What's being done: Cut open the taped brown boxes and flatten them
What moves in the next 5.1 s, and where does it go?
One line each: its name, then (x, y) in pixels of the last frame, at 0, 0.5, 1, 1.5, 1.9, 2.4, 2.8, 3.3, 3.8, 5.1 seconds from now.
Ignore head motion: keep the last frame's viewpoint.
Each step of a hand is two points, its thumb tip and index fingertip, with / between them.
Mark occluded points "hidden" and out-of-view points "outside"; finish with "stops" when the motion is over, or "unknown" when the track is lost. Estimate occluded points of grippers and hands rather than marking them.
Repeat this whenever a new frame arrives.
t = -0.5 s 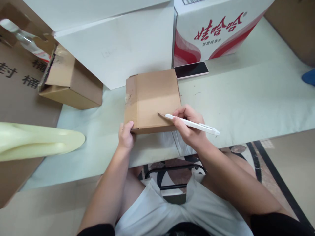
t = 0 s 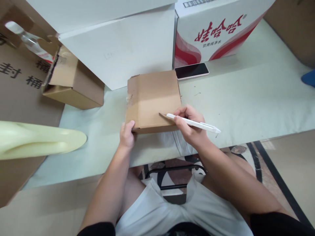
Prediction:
small taped brown cardboard box: (154, 102) (155, 102) (154, 101) (153, 102) (149, 98) (150, 99) (150, 99) (149, 98) (146, 97) (142, 97)
white utility knife: (191, 123) (210, 112) (195, 111) (193, 112) (193, 111) (185, 110) (183, 113) (183, 113) (181, 113) (204, 104)
left hand: (131, 121)/(135, 125) (132, 120)/(134, 126) (132, 120)/(135, 126) (128, 118)/(133, 119) (123, 114)/(131, 112) (127, 115)/(132, 115) (127, 115)/(132, 116) (127, 116)/(131, 115) (122, 116)/(129, 115) (115, 115)/(122, 111)
right hand: (173, 117)/(175, 120) (206, 104)/(204, 108) (180, 113)/(179, 106) (180, 107)/(176, 98) (179, 113)/(175, 109) (182, 117)/(177, 115) (180, 118)/(174, 113) (180, 120)/(177, 119) (177, 119)/(170, 112) (208, 90)/(192, 99)

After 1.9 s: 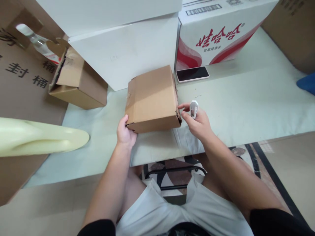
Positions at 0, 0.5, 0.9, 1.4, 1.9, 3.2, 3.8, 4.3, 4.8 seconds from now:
small taped brown cardboard box: (153, 99) (153, 100) (153, 100) (152, 99) (149, 98) (145, 98) stops
white utility knife: (194, 112) (186, 111) (184, 114) (184, 114) (183, 114) (204, 105) (195, 109) (196, 111) (206, 109)
left hand: (127, 114)/(134, 112) (130, 115)/(135, 115) (131, 115)/(135, 116) (130, 116)/(134, 116) (126, 116)/(132, 115) (119, 114)/(125, 111) (127, 113)/(129, 113) stops
right hand: (181, 113)/(177, 110) (183, 118)/(178, 116) (182, 119)/(175, 114) (181, 121)/(178, 120) (179, 120)/(172, 113) (209, 92)/(194, 100) (185, 105)/(182, 104) (186, 109)/(183, 108) (201, 103)/(194, 101)

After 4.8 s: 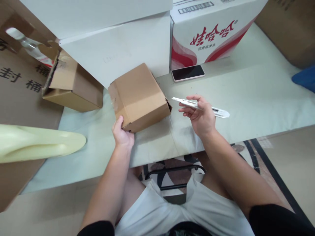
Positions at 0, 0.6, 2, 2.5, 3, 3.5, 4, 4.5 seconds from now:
white utility knife: (201, 108) (199, 109) (193, 111) stops
left hand: (121, 115)/(126, 114) (120, 117)/(124, 115) (123, 120)/(127, 119) (123, 120)/(127, 119) (123, 120)/(123, 129) stops
right hand: (196, 102)/(189, 100) (191, 104)/(185, 105) (184, 107)/(184, 104) (184, 108)/(184, 103) (183, 107)/(184, 103) (184, 109)/(184, 103) stops

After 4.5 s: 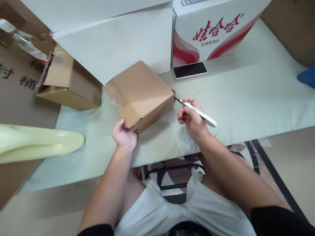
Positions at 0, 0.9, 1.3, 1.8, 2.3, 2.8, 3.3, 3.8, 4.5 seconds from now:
small taped brown cardboard box: (140, 96) (140, 96) (142, 95) (144, 94) (149, 95) (147, 97) (150, 97) (151, 100) (153, 99)
white utility knife: (195, 111) (203, 108) (196, 112) (192, 114) (200, 109) (193, 113) (193, 116) (185, 116) (188, 114)
left hand: (123, 120)/(122, 127) (124, 121)/(120, 130) (125, 118)/(123, 127) (153, 127)/(150, 121) (140, 126)/(137, 120) (133, 130)/(130, 120) (134, 131)/(133, 117) (137, 128)/(135, 117) (139, 130)/(139, 120)
right hand: (185, 110)/(185, 103) (190, 99)/(194, 100) (181, 105)/(185, 102) (178, 107)/(182, 104) (183, 105)/(195, 99) (174, 114)/(185, 103) (171, 121)/(184, 105) (170, 123)/(182, 109) (171, 123)/(184, 108)

